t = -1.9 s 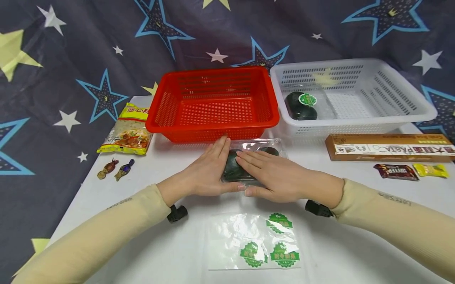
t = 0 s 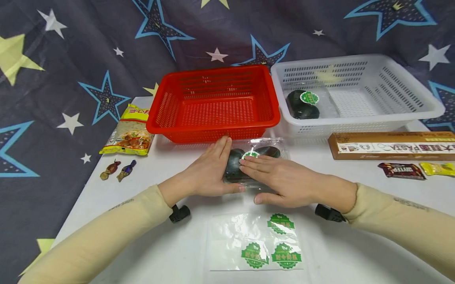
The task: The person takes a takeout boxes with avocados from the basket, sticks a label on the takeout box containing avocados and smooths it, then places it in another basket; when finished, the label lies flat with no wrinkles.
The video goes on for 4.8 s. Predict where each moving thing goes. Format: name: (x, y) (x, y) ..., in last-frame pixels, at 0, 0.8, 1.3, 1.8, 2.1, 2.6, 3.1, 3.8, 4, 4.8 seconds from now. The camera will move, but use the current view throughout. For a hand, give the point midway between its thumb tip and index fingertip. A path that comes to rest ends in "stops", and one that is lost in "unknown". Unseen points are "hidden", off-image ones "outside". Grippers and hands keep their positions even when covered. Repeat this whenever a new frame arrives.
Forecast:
right hand: (254, 185) (256, 178) (269, 175) (253, 176) (245, 171) (261, 181) (258, 186) (257, 170) (263, 172) (251, 188)

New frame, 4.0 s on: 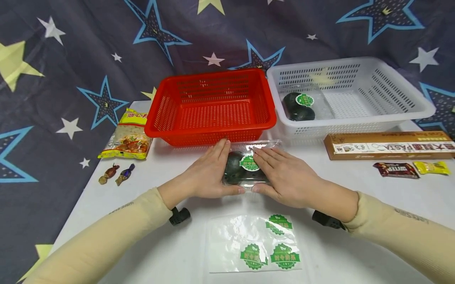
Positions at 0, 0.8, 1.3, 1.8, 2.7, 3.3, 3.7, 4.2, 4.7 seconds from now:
right hand: (260, 173) (248, 188) (245, 182) (254, 182) (270, 182) (273, 181) (268, 185) (242, 178) (251, 177)

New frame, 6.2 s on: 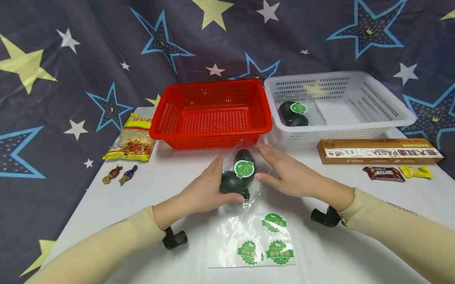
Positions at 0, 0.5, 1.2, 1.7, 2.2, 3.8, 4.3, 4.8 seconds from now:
clear plastic avocado box with green label: (242, 174) (252, 175) (255, 173) (256, 173) (253, 171) hidden (364, 97) (353, 106)
left hand: (239, 176) (249, 176) (251, 174) (250, 174) (247, 176) (289, 128) (289, 129) unknown
right hand: (264, 160) (263, 163) (267, 171) (281, 161) (281, 160) unknown

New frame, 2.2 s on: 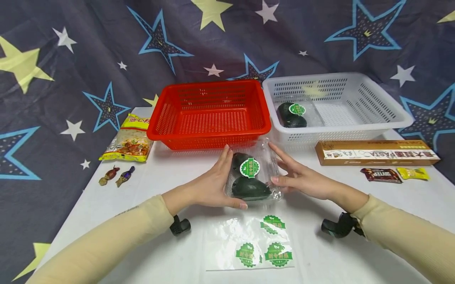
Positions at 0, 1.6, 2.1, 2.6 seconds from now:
clear plastic avocado box with green label: (252, 173) hidden (362, 98) (351, 108)
left hand: (245, 177) (287, 129) (287, 130) unknown

